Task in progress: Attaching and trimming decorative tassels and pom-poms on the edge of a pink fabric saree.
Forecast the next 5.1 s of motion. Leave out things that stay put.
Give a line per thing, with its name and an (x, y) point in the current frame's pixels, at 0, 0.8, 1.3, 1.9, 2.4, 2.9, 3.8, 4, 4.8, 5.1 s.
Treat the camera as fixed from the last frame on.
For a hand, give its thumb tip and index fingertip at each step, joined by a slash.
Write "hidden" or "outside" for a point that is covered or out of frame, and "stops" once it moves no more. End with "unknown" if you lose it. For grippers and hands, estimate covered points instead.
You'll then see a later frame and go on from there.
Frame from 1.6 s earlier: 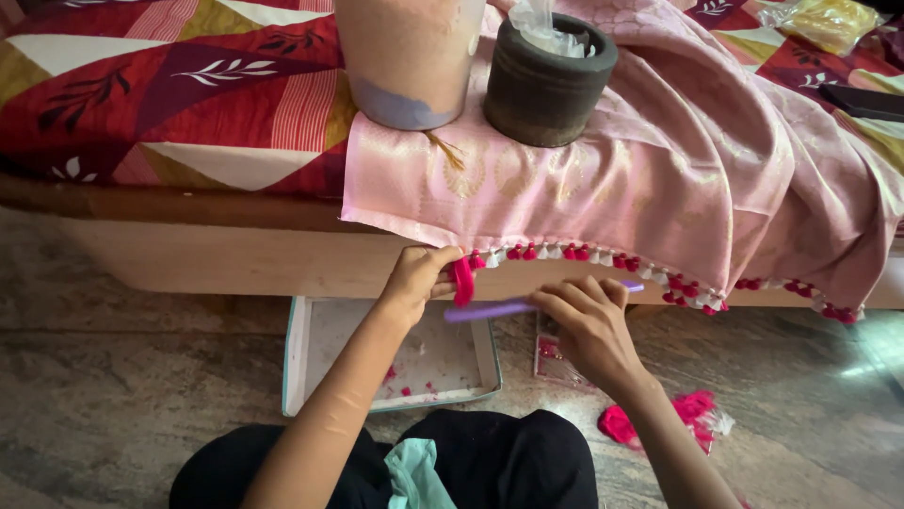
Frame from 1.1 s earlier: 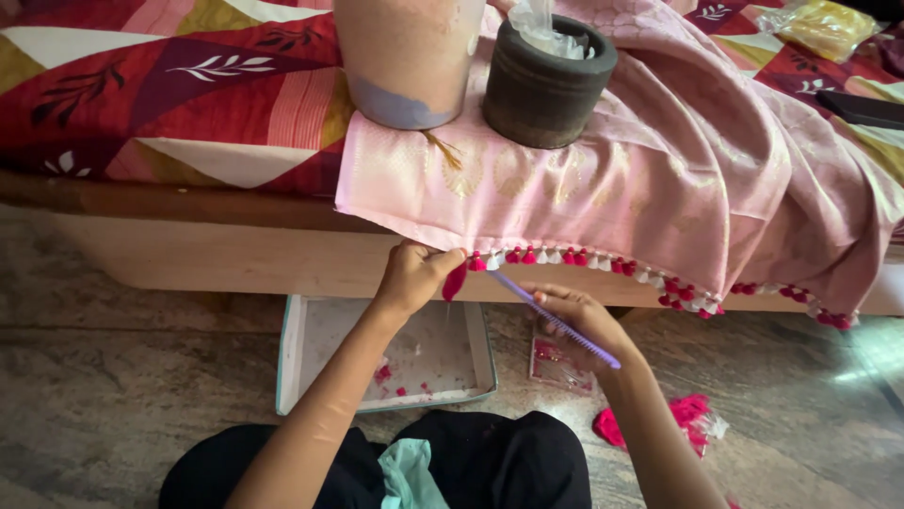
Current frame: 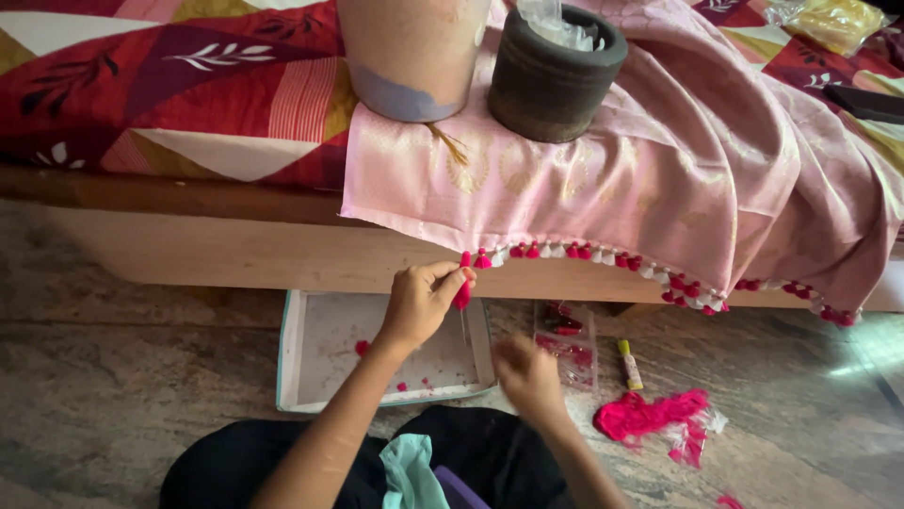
bright pink thread tassel: (463, 287) (477, 274) (481, 274) (475, 282) (472, 276) stops
bunch of gold threads: (449, 143) (449, 143) (449, 143) (449, 143) (449, 143) (461, 149) (458, 156) stops
right hand: (498, 362)/(495, 350) (479, 283)/(465, 287) (479, 288)/(464, 286) (498, 182)/(498, 174) (475, 167)/(478, 163) (480, 169)/(483, 162) (474, 198)/(472, 192) (488, 194)/(485, 187) (497, 168)/(494, 158) (495, 166)/(493, 163)

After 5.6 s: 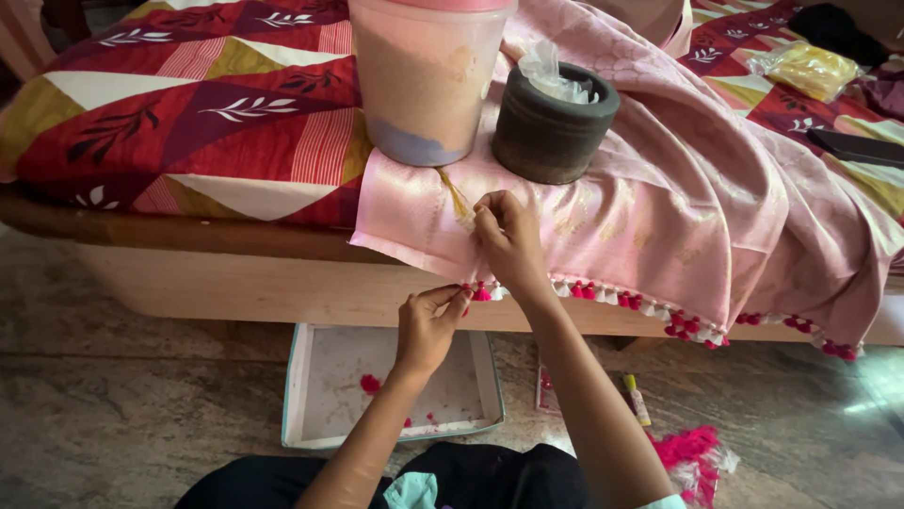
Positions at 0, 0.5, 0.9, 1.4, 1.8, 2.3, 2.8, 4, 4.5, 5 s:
bunch of gold threads: (453, 192) (452, 190) (452, 190) (454, 191) (456, 191) (463, 188) (465, 190) stops
right hand: (481, 208)/(478, 211) (491, 209)/(487, 216) (492, 218)/(489, 214) (474, 212)/(469, 207) (479, 211)/(474, 210) (491, 207)/(484, 211) (494, 208)/(489, 211) (537, 218)/(531, 209) (506, 191)/(504, 189) (503, 190)/(504, 185)

